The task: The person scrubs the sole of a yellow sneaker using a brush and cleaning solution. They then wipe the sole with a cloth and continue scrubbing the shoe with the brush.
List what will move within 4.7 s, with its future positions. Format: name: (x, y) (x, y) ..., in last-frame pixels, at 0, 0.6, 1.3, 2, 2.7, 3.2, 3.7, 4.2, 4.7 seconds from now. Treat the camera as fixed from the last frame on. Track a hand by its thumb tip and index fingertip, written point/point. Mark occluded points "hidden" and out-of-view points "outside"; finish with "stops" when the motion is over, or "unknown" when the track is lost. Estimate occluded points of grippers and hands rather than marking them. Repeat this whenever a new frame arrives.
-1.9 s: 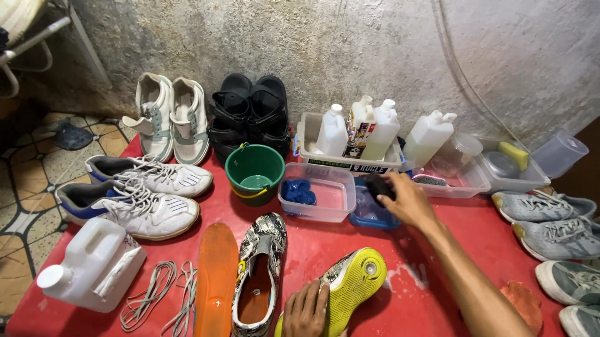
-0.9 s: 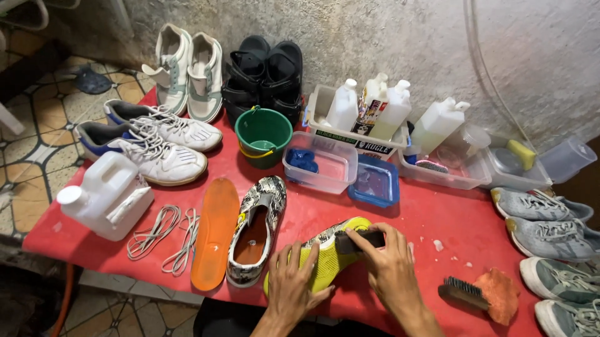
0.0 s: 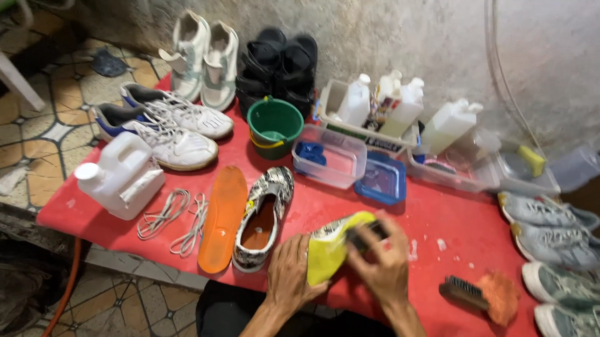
black scrubbing brush: (367, 235) (365, 235) (352, 252) (350, 259) (365, 252) (363, 252) (370, 229) (374, 226) (366, 240)
right hand: (341, 249)/(350, 229) (342, 251)/(366, 226) (338, 266)/(352, 240) (339, 273)/(353, 247) (343, 269)/(361, 246) (342, 268)/(359, 245) (348, 247)/(360, 222) (351, 248)/(363, 222) (343, 265)/(353, 236)

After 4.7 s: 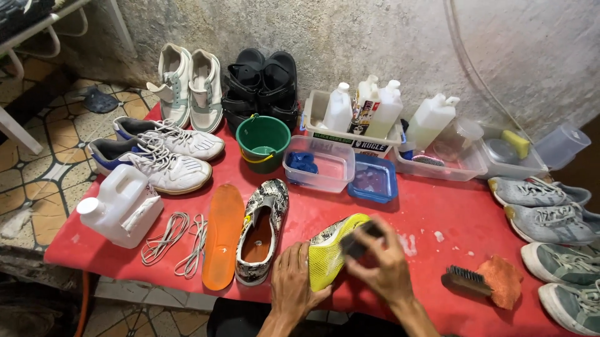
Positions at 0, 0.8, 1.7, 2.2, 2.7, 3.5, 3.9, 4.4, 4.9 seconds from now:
black scrubbing brush: (362, 239) (357, 239) (335, 250) (345, 257) (346, 263) (346, 269) (380, 248) (354, 255) (340, 259)
left hand: (331, 287)/(306, 242) (331, 285)/(306, 242) (318, 280)/(305, 242) (334, 283)/(306, 243) stops
right hand: (343, 266)/(349, 236) (337, 261)/(346, 235) (322, 269)/(329, 240) (335, 275)/(343, 249) (340, 280)/(347, 254) (343, 282)/(348, 256) (356, 271)/(367, 248) (336, 274)/(344, 248) (325, 278)/(332, 250)

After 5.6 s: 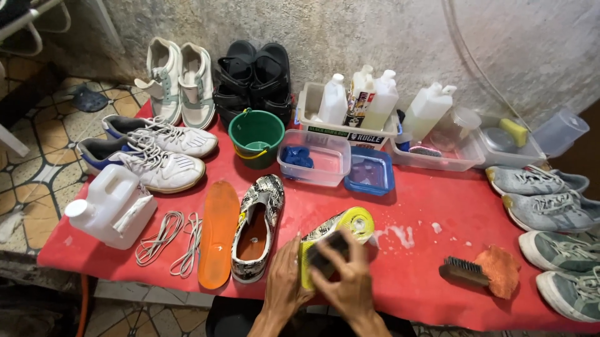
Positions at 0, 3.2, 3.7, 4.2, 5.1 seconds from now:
black scrubbing brush: (327, 251) (366, 235) (361, 238) (360, 236) (366, 216)
right hand: (318, 261)/(326, 237) (345, 255)/(355, 230) (344, 256)/(354, 232) (347, 251)/(357, 226) (344, 237)/(352, 215)

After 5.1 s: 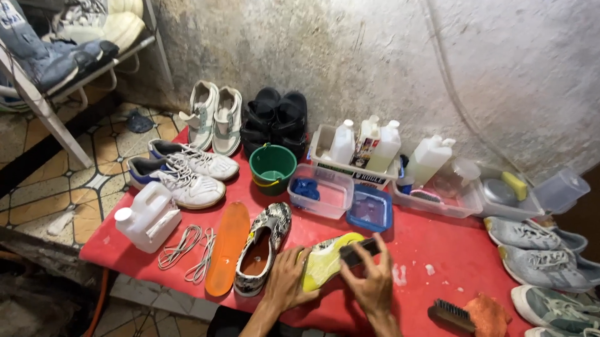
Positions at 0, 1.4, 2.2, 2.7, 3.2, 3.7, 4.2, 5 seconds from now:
black scrubbing brush: (360, 251) (367, 249) (364, 237) (357, 246) (345, 254) (332, 271) (368, 259) (328, 275)
right hand: (339, 268)/(348, 248) (348, 263)/(360, 244) (343, 252)/(354, 232) (340, 255)/(351, 235) (334, 267)/(343, 247) (320, 281)/(330, 260) (342, 270)/(357, 255) (313, 287)/(321, 268)

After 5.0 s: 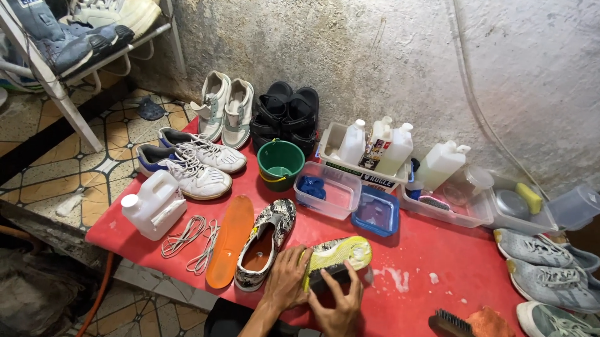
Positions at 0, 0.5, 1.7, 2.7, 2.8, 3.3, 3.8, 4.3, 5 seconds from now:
black scrubbing brush: (330, 278) (338, 275) (327, 274) (370, 241) (360, 249) (334, 258) (355, 256) (352, 260) (353, 263)
left hand: (316, 287)/(310, 248) (322, 291)/(310, 248) (313, 282)/(311, 248) (325, 290)/(311, 248) stops
right hand: (314, 288)/(323, 270) (322, 284)/(331, 266) (312, 284)/(322, 263) (349, 255)/(362, 234) (341, 260)/(352, 240) (326, 273)/(333, 248) (335, 269)/(346, 249) (334, 276)/(346, 256) (335, 280)/(343, 260)

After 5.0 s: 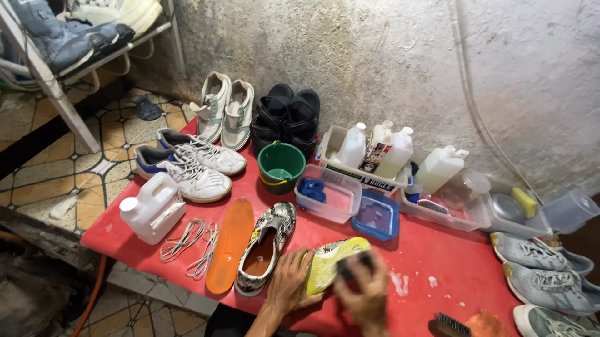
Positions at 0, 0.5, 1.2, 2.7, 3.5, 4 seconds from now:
black scrubbing brush: (355, 266) (352, 259) (355, 256) (357, 261) (338, 273) (375, 256)
right hand: (337, 283)/(346, 262) (339, 274)/(350, 252) (331, 268)/(345, 247) (337, 272)/(351, 255) (330, 284)/(339, 263) (352, 270)/(365, 252)

